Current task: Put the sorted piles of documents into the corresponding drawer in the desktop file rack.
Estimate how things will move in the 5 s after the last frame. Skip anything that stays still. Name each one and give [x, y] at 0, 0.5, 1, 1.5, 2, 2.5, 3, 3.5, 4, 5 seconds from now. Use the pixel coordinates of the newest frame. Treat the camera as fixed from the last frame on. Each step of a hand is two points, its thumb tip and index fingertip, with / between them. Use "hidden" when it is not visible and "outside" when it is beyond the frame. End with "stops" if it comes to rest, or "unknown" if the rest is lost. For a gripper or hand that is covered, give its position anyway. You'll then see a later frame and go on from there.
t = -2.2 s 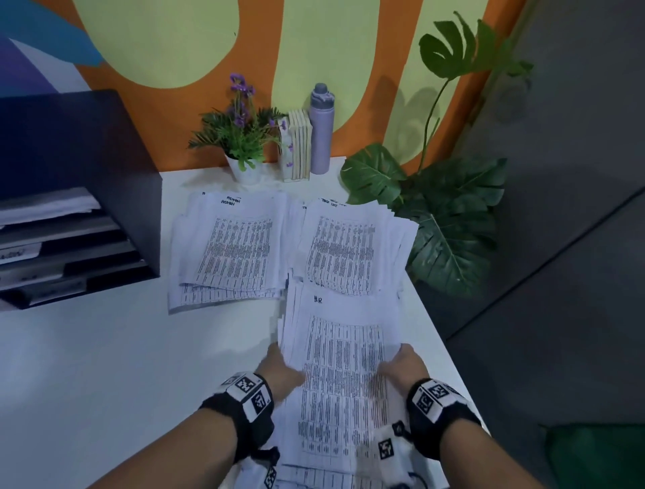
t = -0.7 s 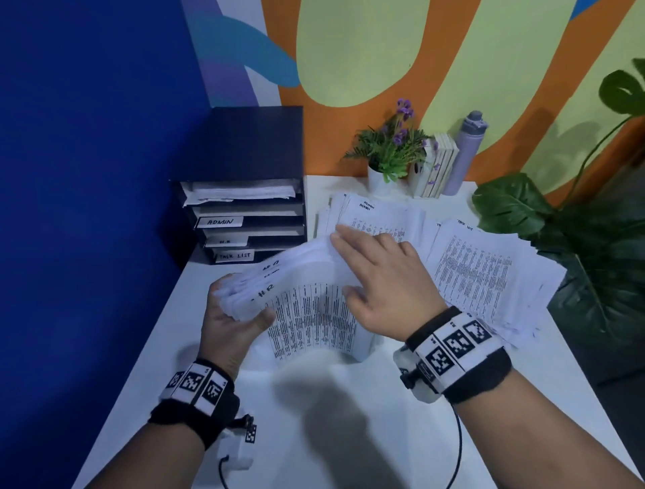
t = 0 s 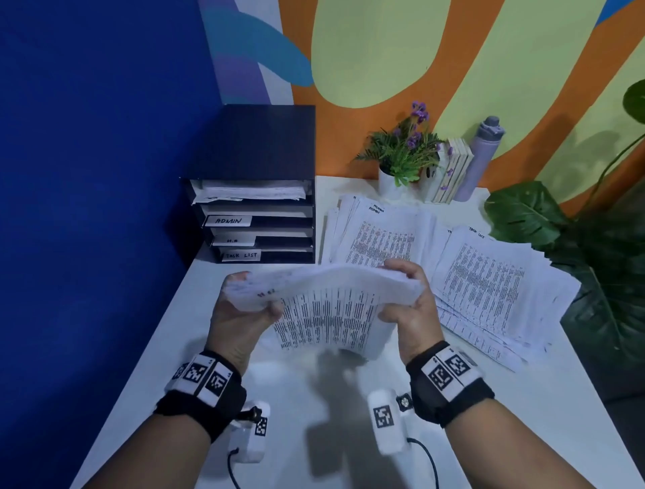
paper stack marked HR: [324, 308] [322, 307] [323, 306] [315, 303] [302, 320] [257, 306] [250, 274] [269, 238] [261, 236] [261, 236]
paper stack marked ADMIN: [381, 237] [381, 237] [381, 237] [381, 237] [381, 237] [381, 237] [381, 237] [381, 237] [381, 237] [389, 254]
paper stack marked TASK LIST: [499, 289] [499, 289] [499, 289] [499, 289] [499, 289] [499, 289] [499, 289] [499, 289] [499, 289] [489, 280]
left hand: [286, 305]/[264, 285] [284, 295]/[254, 270] [243, 250]/[249, 245] [275, 294]/[263, 266] [257, 276]/[256, 264] [214, 313]/[215, 310] [204, 298]/[208, 291] [235, 246]/[233, 236] [292, 265]/[286, 273] [345, 279]/[337, 272]
right hand: [383, 318]/[387, 270] [368, 320]/[376, 286] [370, 292]/[385, 250] [372, 278]/[358, 249] [345, 298]/[348, 276] [296, 277]/[302, 273] [285, 247]/[294, 251] [300, 256]/[295, 240] [414, 280]/[409, 270] [520, 317]/[532, 290]

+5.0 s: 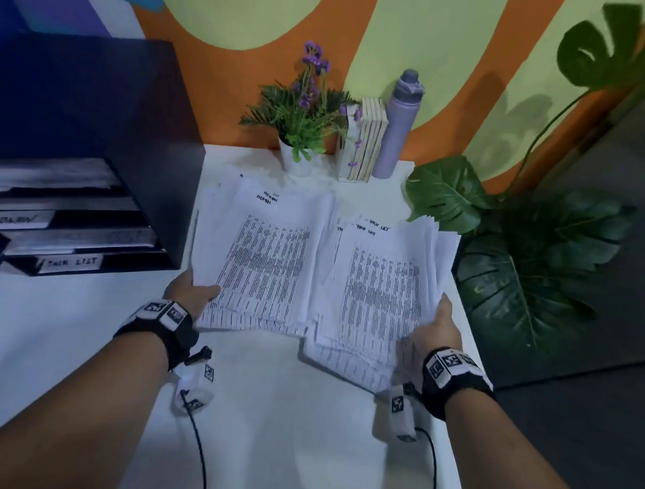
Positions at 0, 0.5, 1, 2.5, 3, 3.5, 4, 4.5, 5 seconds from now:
paper stack marked ADMIN: [262, 260] [163, 422] [122, 474] outside outside outside outside outside outside
paper stack marked TASK LIST: [378, 297] [357, 345] [374, 334] stops
left hand: [217, 289]/[210, 279] [99, 480]/[106, 448] [73, 434]/[80, 417] outside outside outside outside outside outside
right hand: [426, 329]/[442, 293] [396, 380]/[430, 329] [237, 419]/[259, 386] outside [126, 436]/[177, 285] [144, 479]/[120, 358] outside/[97, 432] [118, 438]/[120, 408] [109, 377]/[112, 333]

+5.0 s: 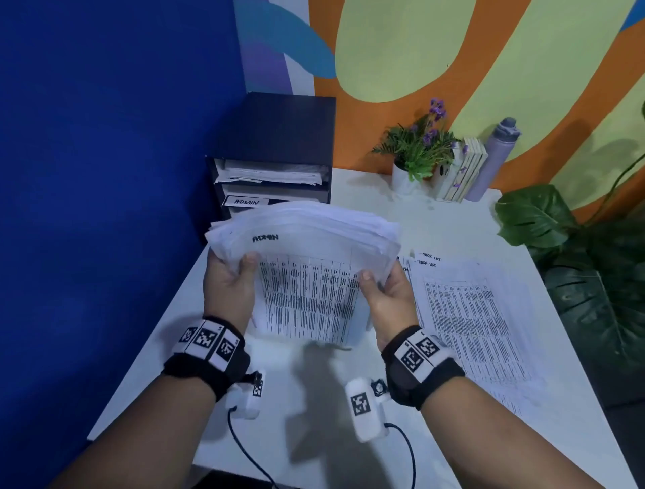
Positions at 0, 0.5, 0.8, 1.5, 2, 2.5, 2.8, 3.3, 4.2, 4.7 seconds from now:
paper stack marked ADMIN: [304, 274] [306, 299] [304, 303] [260, 275] [266, 242] [270, 210] [279, 196] stops
paper stack marked TASK LIST: [472, 325] [472, 325] [472, 325] [472, 325] [472, 325] [472, 325] [472, 325] [473, 320] [434, 338] [374, 280]
left hand: [252, 250]/[241, 232] [281, 291]/[247, 268] [272, 305]/[254, 280] [225, 275]/[219, 267] [226, 270]/[226, 260] [235, 222]/[232, 220] [253, 208]/[253, 200] [285, 258]/[279, 247] [416, 313]/[412, 309] [356, 288]/[350, 266]
right hand: [360, 276]/[365, 251] [347, 315]/[352, 266] [348, 312]/[345, 279] [306, 233]/[302, 230] [311, 216]/[320, 217] [306, 225]/[312, 223] [304, 207]/[308, 205] [399, 270]/[393, 262] [492, 318]/[497, 318] [453, 282]/[456, 259]

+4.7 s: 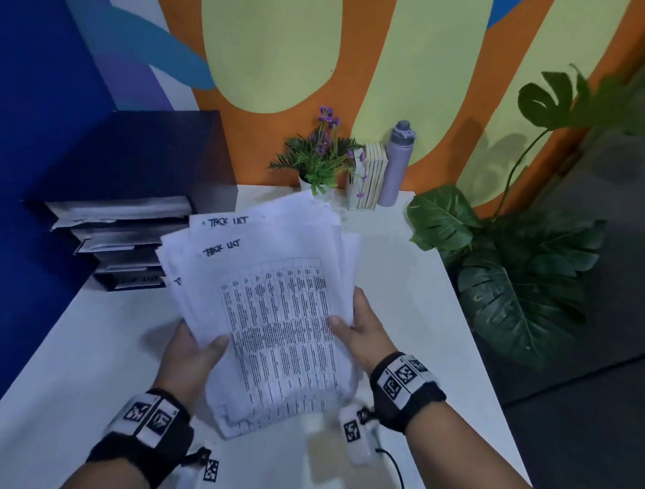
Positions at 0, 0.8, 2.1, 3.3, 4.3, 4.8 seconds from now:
paper stack marked TASK LIST: [272, 313] [226, 342] [225, 342] [206, 325] [154, 352] [167, 339]
left hand: [227, 337]/[220, 312] [187, 342]/[183, 329] [171, 325]/[161, 329] [158, 321]/[145, 316] [87, 366]/[91, 363] [94, 362]/[97, 347]
right hand: [329, 318]/[332, 290] [277, 297]/[266, 262] [279, 357]/[282, 313] [254, 397]/[259, 314] [194, 310]/[192, 308] [212, 302]/[210, 301]

